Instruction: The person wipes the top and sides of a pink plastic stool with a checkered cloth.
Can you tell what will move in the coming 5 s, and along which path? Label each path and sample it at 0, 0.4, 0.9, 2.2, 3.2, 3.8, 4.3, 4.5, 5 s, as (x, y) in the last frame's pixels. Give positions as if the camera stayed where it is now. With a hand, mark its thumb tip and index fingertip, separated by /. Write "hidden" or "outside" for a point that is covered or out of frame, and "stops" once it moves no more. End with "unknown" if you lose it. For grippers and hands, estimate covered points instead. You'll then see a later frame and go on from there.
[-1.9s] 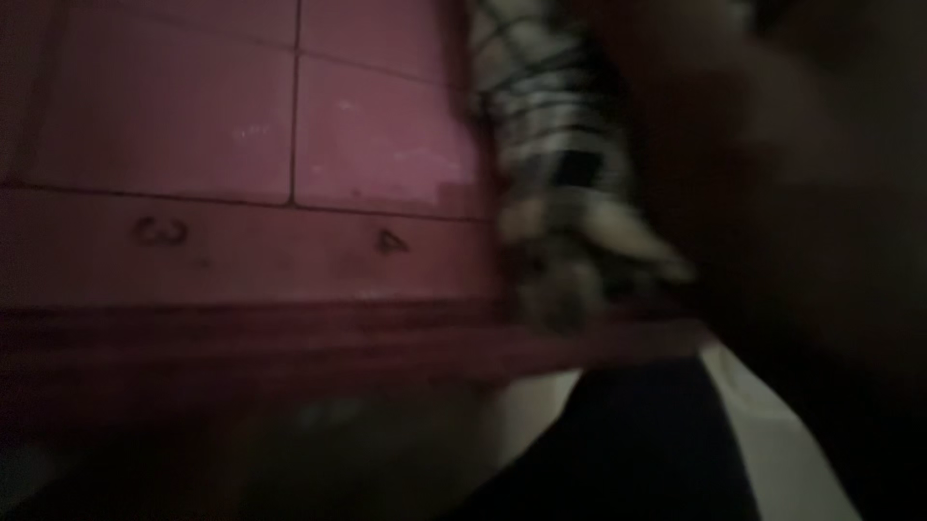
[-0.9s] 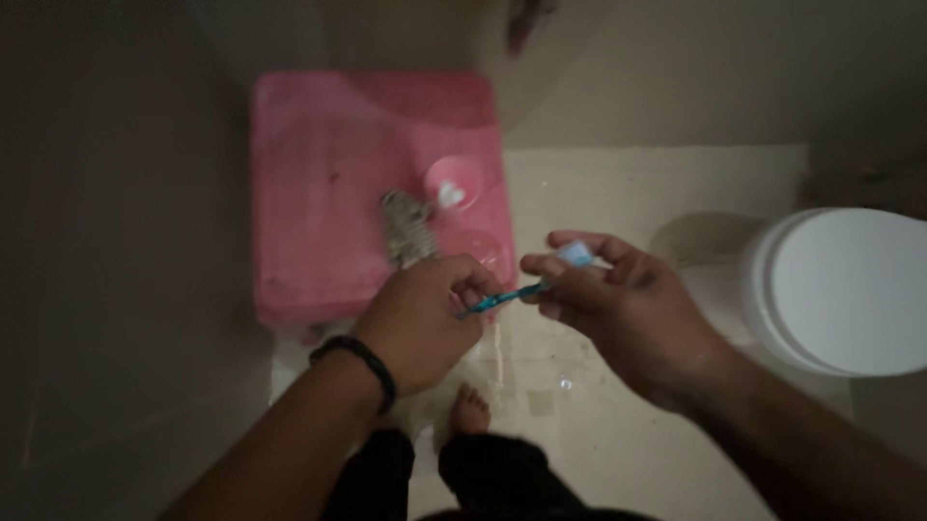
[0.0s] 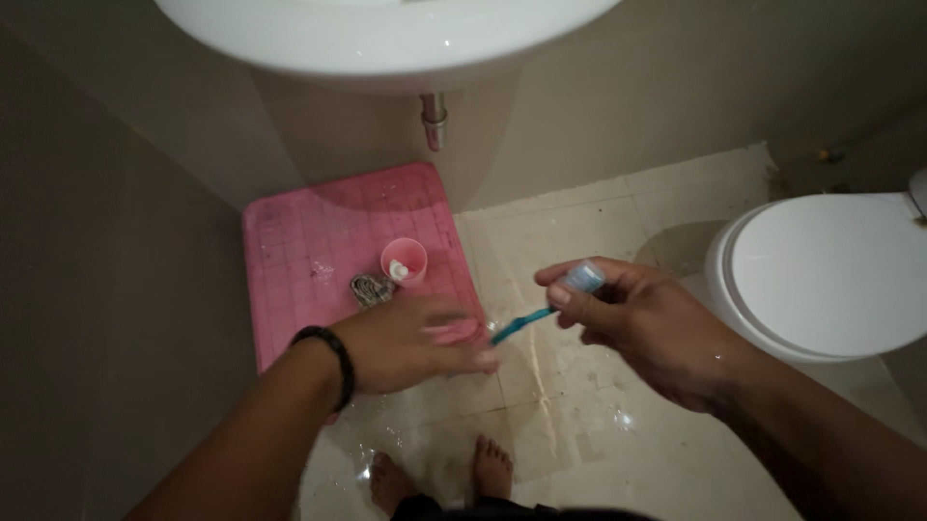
blue toothbrush: (536, 316) (513, 284) (472, 285) (328, 219) (401, 192) (384, 156) (310, 114) (215, 54) (133, 28)
pink cup with toothpaste tube: (404, 262) (404, 262) (404, 262) (434, 213) (433, 215) (425, 184) (378, 149) (312, 109) (241, 126)
left hand: (472, 366)/(456, 333) (505, 309)/(495, 313) (438, 315)/(432, 282) (332, 206)/(342, 220) (388, 184)/(386, 182) (384, 171)/(395, 170) (309, 232)/(277, 146) (302, 218)/(289, 113) (255, 175)/(209, 84)
right hand: (559, 290)/(543, 290) (527, 253)/(511, 283) (483, 258)/(483, 258) (437, 241)/(426, 190) (415, 251)/(437, 179) (407, 233)/(427, 144) (356, 210)/(377, 101) (299, 182)/(311, 50) (378, 121)/(427, 101)

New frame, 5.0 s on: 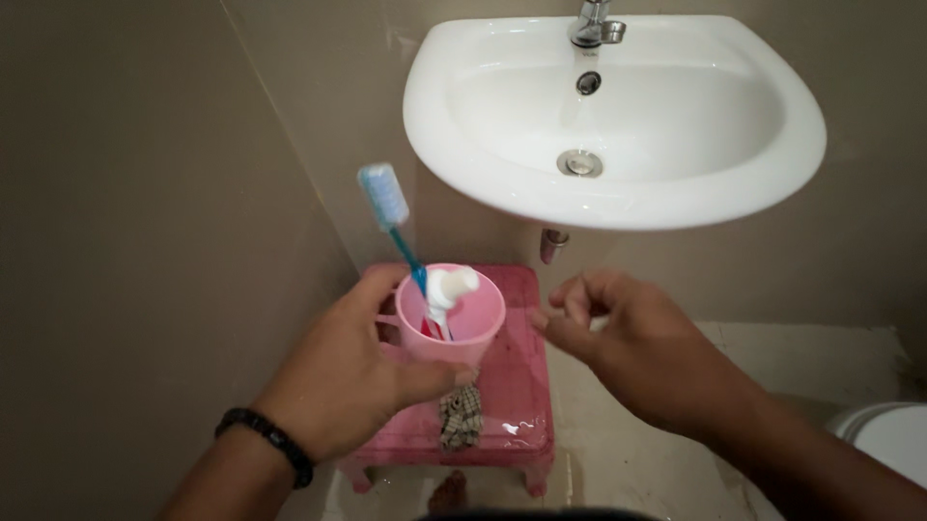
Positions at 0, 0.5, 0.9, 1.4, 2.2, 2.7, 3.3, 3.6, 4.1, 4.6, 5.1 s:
blue toothbrush: (411, 260) (453, 127) outside outside outside outside outside outside outside outside outside
pink cup with toothpaste tube: (449, 318) (449, 253) (500, 121) (518, 56) (513, 31) (506, 20) (507, 8) (516, 17) (515, 20) (504, 20) (507, 23)
left hand: (465, 372)/(437, 289) (473, 311)/(438, 211) (522, 160)/(453, 64) (543, 86)/(468, 12) (547, 64)/outside (524, 67)/outside (516, 57)/outside (514, 59)/outside (514, 37)/outside (524, 28)/outside outside
right hand: (541, 323)/(574, 303) (518, 275)/(500, 234) (558, 144)/(561, 77) (564, 75)/(566, 10) (551, 60)/outside (535, 77)/(539, 4) (543, 62)/(558, 11) (540, 67)/(563, 24) (531, 76)/(572, 25) (530, 78)/(567, 26) (512, 72)/(538, 31)

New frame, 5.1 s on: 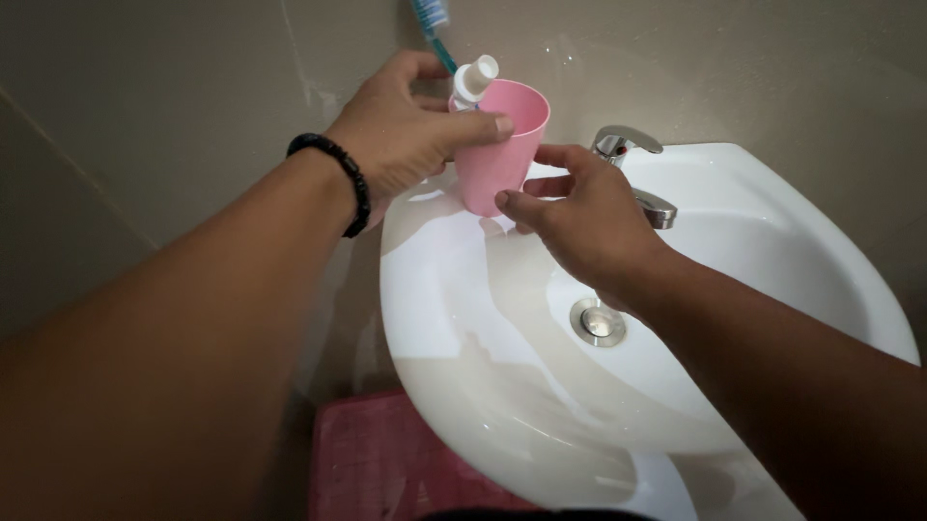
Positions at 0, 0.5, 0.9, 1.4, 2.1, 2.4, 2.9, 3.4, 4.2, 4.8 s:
blue toothbrush: (449, 64) (447, 53) (514, 52) (514, 52) hidden hidden hidden hidden hidden hidden
pink cup with toothpaste tube: (497, 148) (493, 145) (539, 145) (539, 145) (539, 145) hidden hidden hidden hidden hidden
left hand: (501, 130)/(446, 70) (488, 122)/(444, 87) (471, 164)/(424, 141) (391, 222)/(394, 230) (377, 396)/(381, 401) (395, 455)/(390, 463) (390, 517)/outside outside outside outside/(468, 497)
right hand: (501, 201)/(527, 157) (501, 207)/(545, 163) (596, 217)/(627, 183) (705, 272)/(716, 246) (574, 479)/(570, 438) outside outside outside outside outside/(520, 492)

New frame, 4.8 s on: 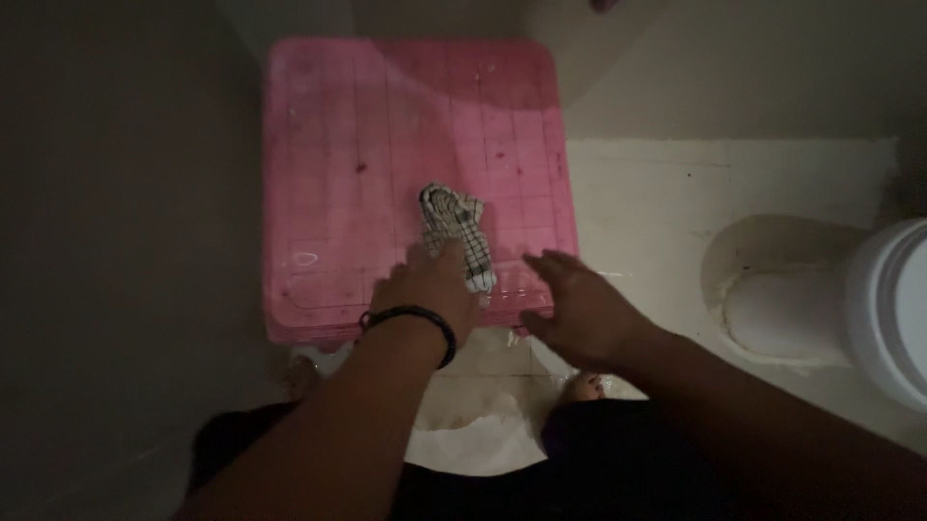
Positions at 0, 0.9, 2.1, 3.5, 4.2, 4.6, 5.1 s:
checkered cloth: (456, 236) (531, 241) (539, 192) (498, 187) (255, 91) (509, 169) (288, 98)
left hand: (478, 297)/(447, 255) (513, 274)/(555, 237) (520, 212)/(532, 207) (477, 231)/(508, 194) (293, 121)/(295, 99) (495, 209)/(522, 180) (305, 146)/(289, 109)
right hand: (522, 314)/(534, 245) (530, 260)/(532, 243) (529, 277)/(560, 230) (478, 275)/(517, 192) (488, 292)/(541, 220) (489, 289)/(528, 223) (495, 295)/(538, 220)

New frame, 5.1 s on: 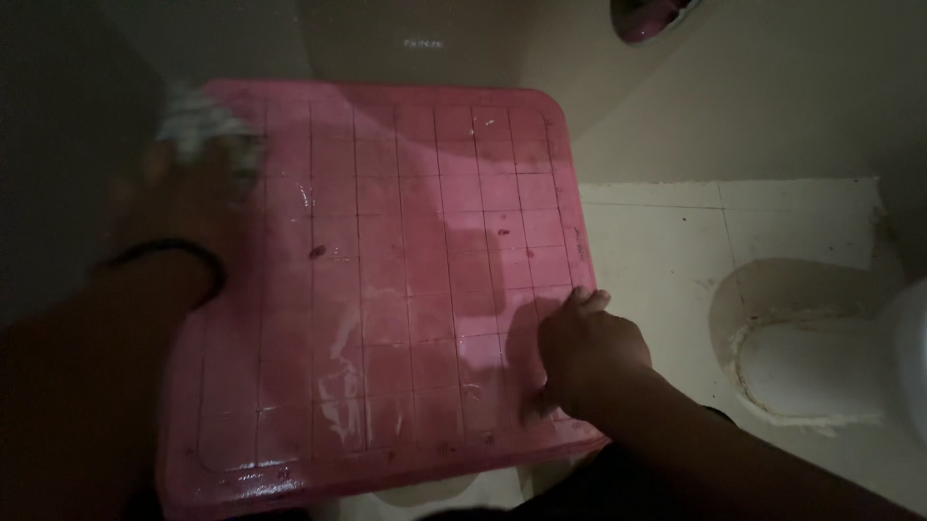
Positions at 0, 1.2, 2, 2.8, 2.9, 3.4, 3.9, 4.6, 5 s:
checkered cloth: (207, 133) (409, 302) (499, 304) (559, 256) (565, 227) (233, 84) (582, 185) (240, 85) (510, 156)
left hand: (236, 202)/(210, 147) (404, 371)/(441, 300) (478, 348)/(510, 288) (542, 299)/(582, 256) (534, 268)/(581, 224) (317, 151)/(324, 96) (552, 232)/(608, 192) (274, 158)/(275, 100) (508, 209)/(531, 173)
right hand: (533, 425)/(578, 305) (575, 422)/(583, 350) (509, 424)/(557, 308) (522, 422)/(559, 310) (532, 421)/(565, 322) (547, 436)/(578, 372) (529, 387)/(556, 283) (527, 397)/(548, 278) (524, 407)/(549, 288)

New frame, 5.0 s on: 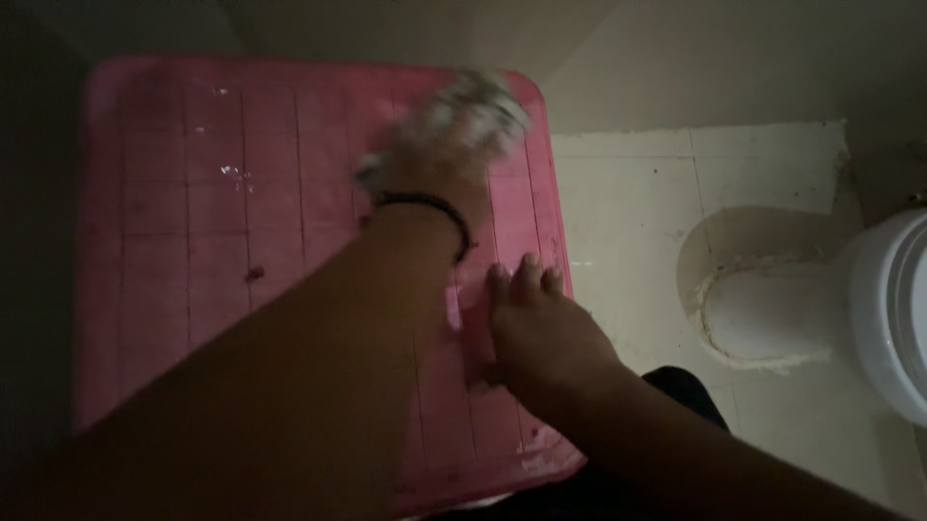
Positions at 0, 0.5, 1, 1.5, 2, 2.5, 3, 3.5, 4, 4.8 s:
checkered cloth: (463, 123) (408, 82) (306, 187) (396, 338) (267, 254) (529, 404) outside hidden hidden hidden
left hand: (463, 183)/(488, 142) (419, 144)/(431, 80) (303, 254)/(350, 202) (386, 443)/(423, 367) (297, 331)/(309, 258) (494, 447)/(530, 419) outside unknown
right hand: (476, 391)/(505, 268) (468, 392)/(497, 268) (474, 411)/(492, 292) outside/(508, 459) outside/(521, 479) outside/(518, 473) outside/(603, 470) unknown

